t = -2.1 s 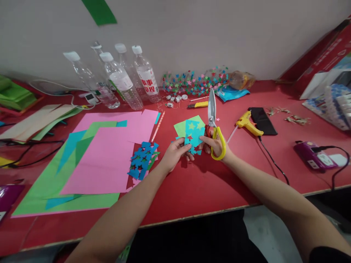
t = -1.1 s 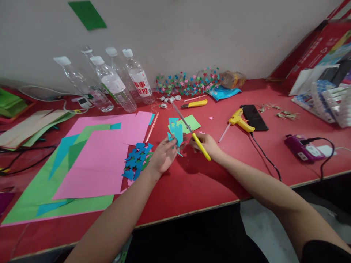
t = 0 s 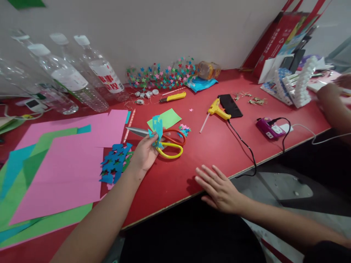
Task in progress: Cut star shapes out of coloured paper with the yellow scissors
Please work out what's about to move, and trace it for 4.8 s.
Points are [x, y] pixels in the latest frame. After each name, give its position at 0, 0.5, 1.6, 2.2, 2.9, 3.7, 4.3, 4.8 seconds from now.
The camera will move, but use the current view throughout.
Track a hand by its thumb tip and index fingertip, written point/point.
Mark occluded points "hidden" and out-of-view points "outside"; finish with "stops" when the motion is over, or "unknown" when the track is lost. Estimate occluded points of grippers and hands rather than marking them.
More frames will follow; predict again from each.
yellow-handled scissors: [158, 140] [158, 140] [158, 140] [157, 136] [158, 122] [175, 114] [188, 100] [187, 94]
turquoise paper with star cutouts: [157, 130] [158, 130] [153, 128] [160, 130] [162, 119] [161, 122] [140, 109] [144, 107]
left hand: [160, 134]/[160, 133] [161, 135]/[161, 133] [155, 133]/[160, 126] [162, 136]/[160, 135] [161, 127]/[161, 129] [166, 127]/[165, 129] [147, 115]/[146, 119] [151, 110]/[151, 115]
right hand: [200, 196]/[191, 176] [200, 186]/[193, 165] [173, 139]/[171, 139] [174, 143]/[167, 136] [174, 129]/[172, 121] [171, 125]/[178, 124] [185, 103]/[188, 114] [178, 96]/[187, 111]

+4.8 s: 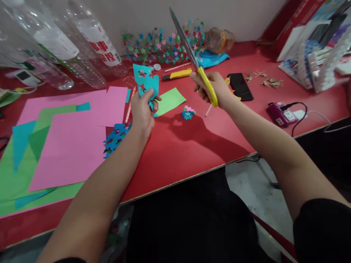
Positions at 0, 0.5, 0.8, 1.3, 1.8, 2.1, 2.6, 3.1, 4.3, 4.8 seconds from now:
yellow-handled scissors: [197, 66] [190, 100] [190, 105] [187, 106] stops
turquoise paper with star cutouts: [146, 83] [157, 92] [147, 85] [142, 66] [149, 71] [149, 72] [149, 72] [149, 74] [148, 78] [148, 78]
left hand: [154, 88]/[154, 92] [162, 98]/[160, 104] [155, 91]/[154, 95] [149, 82]/[147, 88] [157, 86]/[155, 87] [157, 86]/[156, 88] [157, 86]/[155, 90] [157, 87]/[155, 91] [155, 82]/[153, 86] [153, 84]/[152, 86]
right hand: [186, 69]/[195, 90] [181, 104]/[192, 109] [183, 112]/[196, 112] [180, 115]/[193, 118] [179, 113]/[190, 122] [179, 114]/[190, 122] [180, 113]/[190, 122] [179, 114]/[190, 122] [178, 114]/[187, 123] [179, 114]/[190, 123]

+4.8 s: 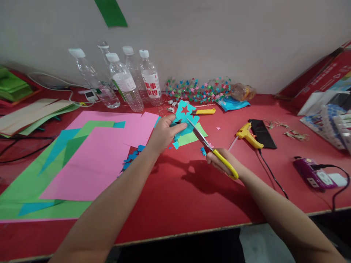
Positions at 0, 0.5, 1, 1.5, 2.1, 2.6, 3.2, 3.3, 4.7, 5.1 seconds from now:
yellow-handled scissors: [211, 147] [210, 148] [210, 147] [210, 148] [209, 148] [209, 147] [216, 142] [216, 142] [208, 148] [207, 149]
turquoise paper with star cutouts: [185, 119] [184, 119] [185, 119] [185, 123] [186, 124] [185, 122] [192, 116] [193, 116] [179, 112] [179, 114]
left hand: [188, 125]/[186, 125] [190, 124]/[187, 123] [191, 124]/[187, 124] [192, 125]/[191, 130] [194, 125]/[192, 130] [193, 125]/[191, 129] [199, 134]/[198, 136] [206, 142]/[204, 139] [185, 120]/[182, 125] [183, 121]/[181, 127]
right hand: [204, 154]/[211, 163] [204, 154]/[211, 164] [205, 153]/[208, 164] [203, 151]/[206, 165] [201, 152]/[207, 165] [201, 151]/[209, 163] [209, 145]/[212, 159] [210, 145]/[211, 159] [200, 155]/[207, 164] [200, 154]/[207, 164]

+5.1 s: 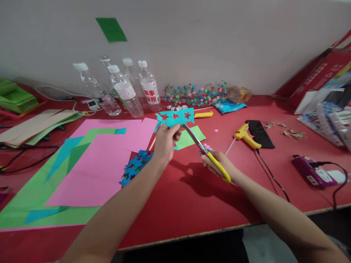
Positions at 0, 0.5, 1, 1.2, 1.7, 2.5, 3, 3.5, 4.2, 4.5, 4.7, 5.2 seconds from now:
turquoise paper with star cutouts: [176, 119] [179, 119] [180, 119] [180, 118] [181, 119] [182, 120] [184, 119] [184, 118] [183, 117] [183, 117] [184, 117] [185, 119]
left hand: [180, 125]/[179, 131] [182, 125]/[181, 132] [183, 125]/[181, 132] [183, 125]/[181, 132] [184, 126]/[181, 134] [184, 128]/[182, 133] [188, 125]/[185, 130] [185, 122]/[181, 127] [183, 122]/[181, 128] [183, 122]/[180, 130] [186, 121]/[185, 128] [190, 124]/[190, 134]

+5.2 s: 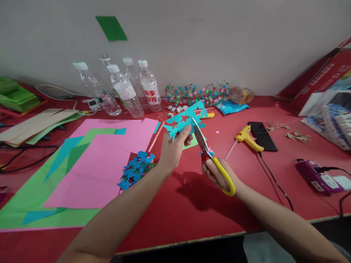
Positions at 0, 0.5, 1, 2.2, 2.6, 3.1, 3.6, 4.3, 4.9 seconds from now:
turquoise paper with star cutouts: [185, 121] [185, 122] [186, 118] [186, 113] [188, 110] [189, 114] stops
left hand: [190, 126]/[190, 136] [192, 128]/[191, 137] [186, 123]/[184, 131] [182, 122]/[181, 126] [184, 122]/[182, 127] [184, 123]/[184, 128] stops

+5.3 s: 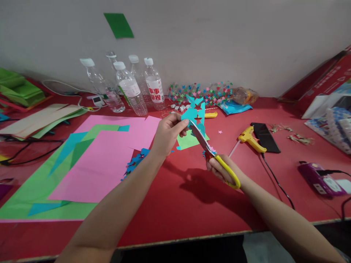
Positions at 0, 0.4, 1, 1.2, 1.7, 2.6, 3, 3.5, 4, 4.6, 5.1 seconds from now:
yellow-handled scissors: [213, 153] [213, 153] [213, 154] [213, 154] [215, 153] [199, 171] [218, 152] [235, 138] [231, 141] [207, 163] [207, 165]
turquoise paper with star cutouts: [193, 113] [191, 113] [192, 115] [192, 115] [192, 114] [175, 98] [191, 116] [210, 148] [211, 148] [174, 132] [185, 139]
left hand: [190, 121]/[186, 125] [193, 123]/[190, 128] [194, 124]/[192, 128] [194, 125]/[193, 129] [191, 123]/[187, 128] [170, 110]/[166, 113] [186, 123]/[181, 127] [205, 148]/[199, 150] [207, 150]/[202, 154] [168, 139]/[167, 144] [177, 146]/[176, 151]
right hand: [205, 159]/[210, 169] [206, 159]/[209, 171] [205, 157]/[209, 171] [205, 157]/[209, 171] [206, 158]/[213, 169] [195, 186]/[210, 184] [207, 156]/[212, 169] [217, 143]/[225, 156] [213, 146]/[219, 159] [198, 172]/[215, 174] [199, 174]/[214, 177]

